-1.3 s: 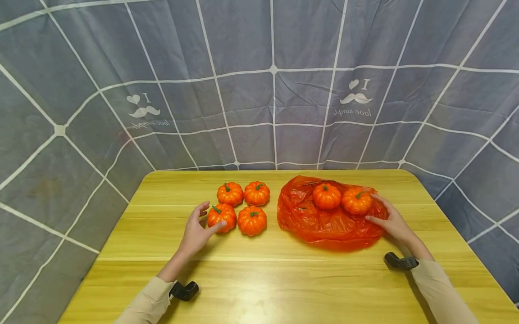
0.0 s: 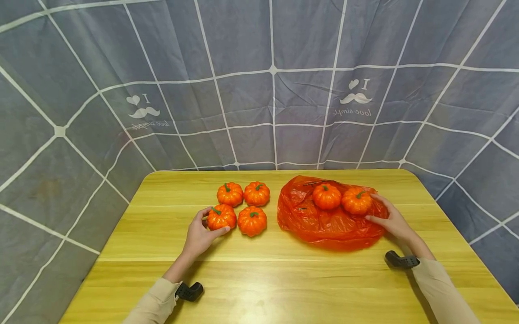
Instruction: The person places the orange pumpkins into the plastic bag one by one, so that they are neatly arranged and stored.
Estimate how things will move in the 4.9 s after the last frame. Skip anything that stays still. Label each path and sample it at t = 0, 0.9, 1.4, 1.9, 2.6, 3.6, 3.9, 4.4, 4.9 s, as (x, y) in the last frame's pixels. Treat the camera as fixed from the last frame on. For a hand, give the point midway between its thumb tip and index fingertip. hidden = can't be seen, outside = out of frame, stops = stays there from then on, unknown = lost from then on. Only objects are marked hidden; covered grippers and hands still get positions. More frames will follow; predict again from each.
small orange pumpkin: (221, 218) (219, 219) (230, 219) (250, 215) (279, 206) (308, 188) (311, 184) (308, 183) (305, 185)
left hand: (217, 218) (213, 218) (225, 218) (245, 214) (277, 205) (306, 186) (308, 182) (304, 181) (303, 183)

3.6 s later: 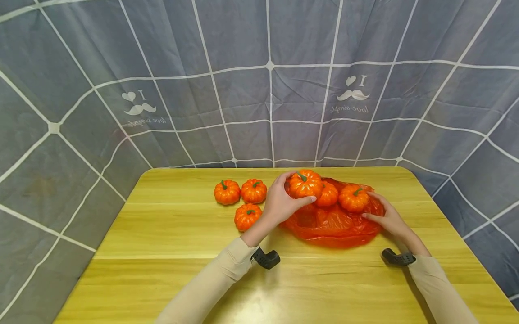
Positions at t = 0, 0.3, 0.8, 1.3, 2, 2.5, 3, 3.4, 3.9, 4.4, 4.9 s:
small orange pumpkin: (305, 185) (307, 181) (304, 181) (302, 182) (298, 186) (296, 189) stops
left hand: (303, 184) (304, 180) (301, 179) (300, 180) (295, 185) (294, 187) (294, 190) (294, 190) (295, 190) (296, 187) (292, 186)

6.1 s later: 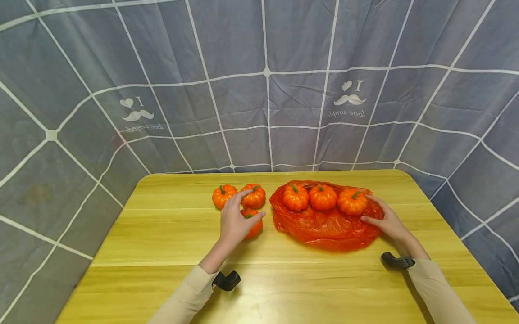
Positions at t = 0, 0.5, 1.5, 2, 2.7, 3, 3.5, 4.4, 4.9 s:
small orange pumpkin: (251, 223) (251, 223) (251, 223) (247, 223) (249, 223) (251, 225) (260, 224) (291, 223) (317, 217)
left hand: (256, 202) (242, 212) (242, 226) (242, 223) (246, 223) (248, 224) (257, 224) (289, 223) (314, 216)

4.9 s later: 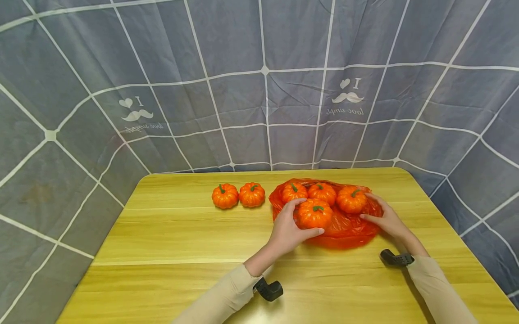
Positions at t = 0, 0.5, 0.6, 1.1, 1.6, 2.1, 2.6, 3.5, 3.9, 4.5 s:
small orange pumpkin: (315, 215) (336, 213) (340, 214) (349, 218) (351, 221) stops
left hand: (313, 214) (333, 212) (336, 212) (347, 219) (349, 221) (349, 223) (347, 221) (348, 218) (341, 218) (316, 221)

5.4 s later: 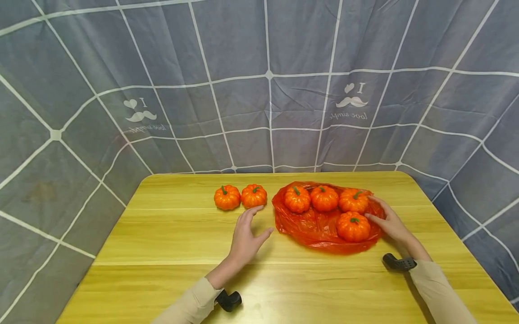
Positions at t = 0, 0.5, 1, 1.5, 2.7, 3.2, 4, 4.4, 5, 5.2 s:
left hand: (265, 218) (236, 213) (218, 205) (219, 198) (222, 196) (222, 196) (221, 197) (219, 197) (225, 198) (229, 200)

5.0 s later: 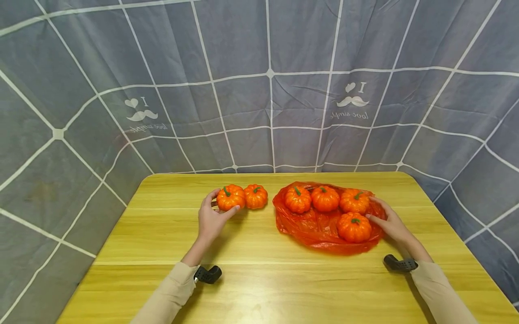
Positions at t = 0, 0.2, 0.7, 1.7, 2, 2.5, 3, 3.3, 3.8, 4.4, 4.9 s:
small orange pumpkin: (231, 198) (235, 200) (251, 206) (292, 208) (305, 208) (319, 211) (325, 214) (325, 216) (323, 220) stops
left hand: (226, 198) (230, 200) (246, 205) (288, 206) (301, 207) (315, 209) (322, 212) (323, 214) (321, 218) stops

